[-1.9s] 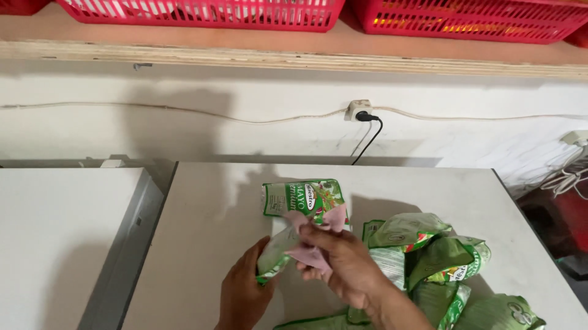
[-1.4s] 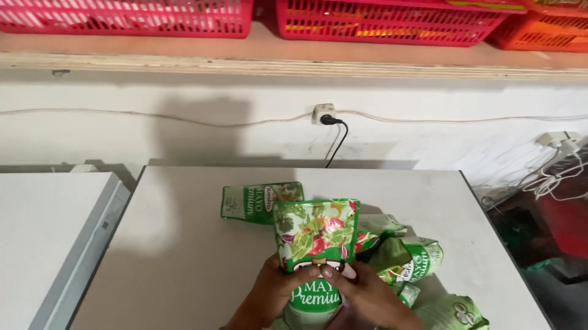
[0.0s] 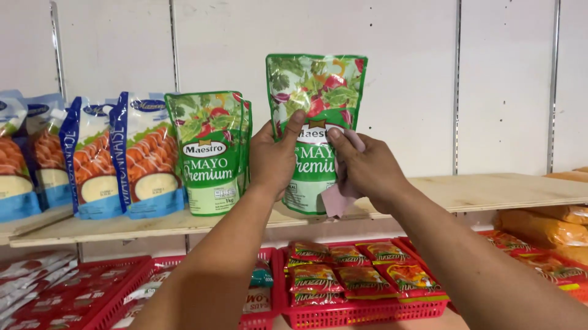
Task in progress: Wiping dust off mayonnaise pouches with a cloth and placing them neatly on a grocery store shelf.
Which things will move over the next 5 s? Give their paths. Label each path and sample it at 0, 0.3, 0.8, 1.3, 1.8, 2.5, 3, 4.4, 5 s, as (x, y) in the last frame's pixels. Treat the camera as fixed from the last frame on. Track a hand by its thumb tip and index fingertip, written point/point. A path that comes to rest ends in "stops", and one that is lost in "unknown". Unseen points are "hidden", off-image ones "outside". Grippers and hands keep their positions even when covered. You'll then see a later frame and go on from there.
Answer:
pink cloth: (340, 191) (327, 194) (326, 165) hidden hidden hidden hidden outside outside
green mayonnaise pouch: (314, 136) (303, 151) (298, 132) (296, 150) (283, 147) (276, 148) (278, 149) (269, 177) hidden
left hand: (300, 115)/(304, 122) (294, 131)/(294, 140) (314, 168)/(320, 149) (282, 230)/(267, 218) (290, 212)/(273, 224) (290, 211)/(272, 224) (289, 210)/(272, 224) outside outside
right hand: (332, 132)/(329, 151) (319, 143)/(321, 160) (365, 103)/(325, 136) (300, 175)/(310, 166) (283, 167)/(287, 167) (278, 162)/(279, 163) (277, 174)/(283, 172) outside outside

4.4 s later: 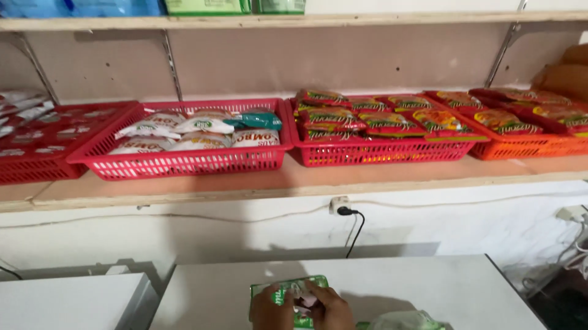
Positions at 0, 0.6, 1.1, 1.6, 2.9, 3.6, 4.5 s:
pink cloth: (309, 296) outside outside outside outside outside outside
green mayonnaise pouch: (289, 298) (287, 325) outside outside outside outside outside
left hand: (288, 293)/(275, 288) outside outside outside outside outside outside
right hand: (321, 303)/(309, 283) outside/(318, 326) outside outside/(272, 326) outside outside outside/(294, 329)

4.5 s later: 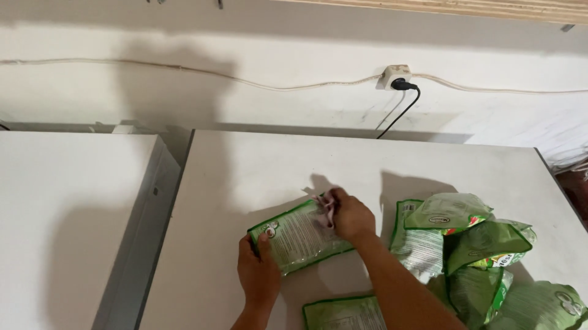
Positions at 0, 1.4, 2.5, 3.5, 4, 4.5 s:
pink cloth: (326, 209) (373, 251) hidden hidden hidden hidden
green mayonnaise pouch: (300, 235) (333, 236) (547, 202) hidden hidden hidden
left hand: (262, 234)/(260, 235) (298, 225)/(317, 231) (508, 241)/(477, 186) unknown
right hand: (331, 211)/(332, 200) (371, 202)/(360, 216) (555, 139)/(503, 138) unknown

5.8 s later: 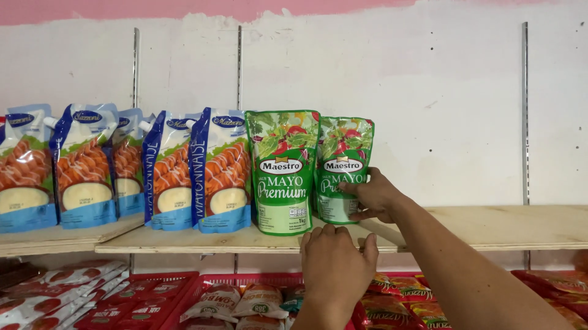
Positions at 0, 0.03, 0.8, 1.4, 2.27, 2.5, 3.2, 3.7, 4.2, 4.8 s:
left hand: (371, 236)/(346, 247) (371, 237)/(346, 247) (372, 238)/(347, 246) (372, 238)/(347, 244) (384, 250)/(366, 227) outside outside outside outside outside
right hand: (341, 184)/(358, 175) (340, 184)/(357, 175) (344, 211)/(349, 201) (349, 196)/(357, 186) (418, 266)/(422, 237) outside outside outside outside outside

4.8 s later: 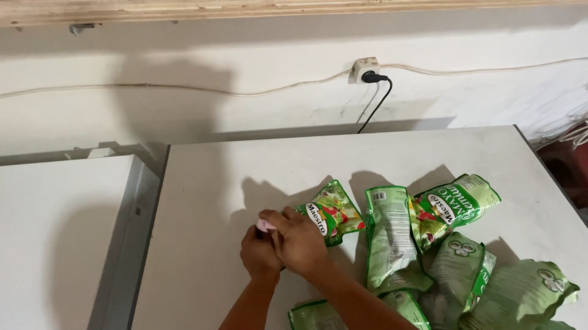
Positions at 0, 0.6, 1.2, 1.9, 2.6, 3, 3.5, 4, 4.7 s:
pink cloth: (266, 225) (263, 217) (333, 199) (243, 253) (342, 183) (258, 258) (261, 249) (352, 237) (359, 240)
green mayonnaise pouch: (314, 221) (300, 230) (289, 234) (285, 231) (285, 232) (294, 251) (286, 252) (291, 249) (370, 260)
left hand: (268, 225)/(272, 230) (258, 230)/(267, 240) (241, 231)/(257, 241) (265, 248)/(243, 235) (250, 244)/(250, 247) (238, 247)/(246, 265) (234, 241)/(248, 261) (306, 272)/(294, 220) (330, 242)/(356, 244)
right hand: (273, 226)/(268, 212) (286, 225)/(271, 223) (331, 207)/(328, 193) (275, 265)/(266, 254) (356, 190)/(351, 185) (277, 255)/(270, 243) (280, 238)/(281, 223) (349, 240)/(360, 225) (375, 193)/(347, 208)

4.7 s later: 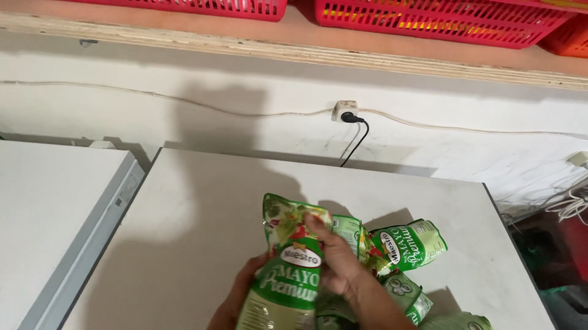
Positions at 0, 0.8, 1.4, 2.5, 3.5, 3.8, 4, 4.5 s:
green mayonnaise pouch: (290, 270) (377, 259) (378, 213) hidden outside outside outside hidden
green mayonnaise pouch: (347, 238) hidden hidden hidden hidden hidden hidden (330, 247)
left hand: (269, 254)/(295, 262) (366, 259)/(353, 245) (385, 232)/(372, 198) unknown
right hand: (314, 214)/(292, 226) (405, 192)/(376, 204) (431, 150)/(390, 159) unknown

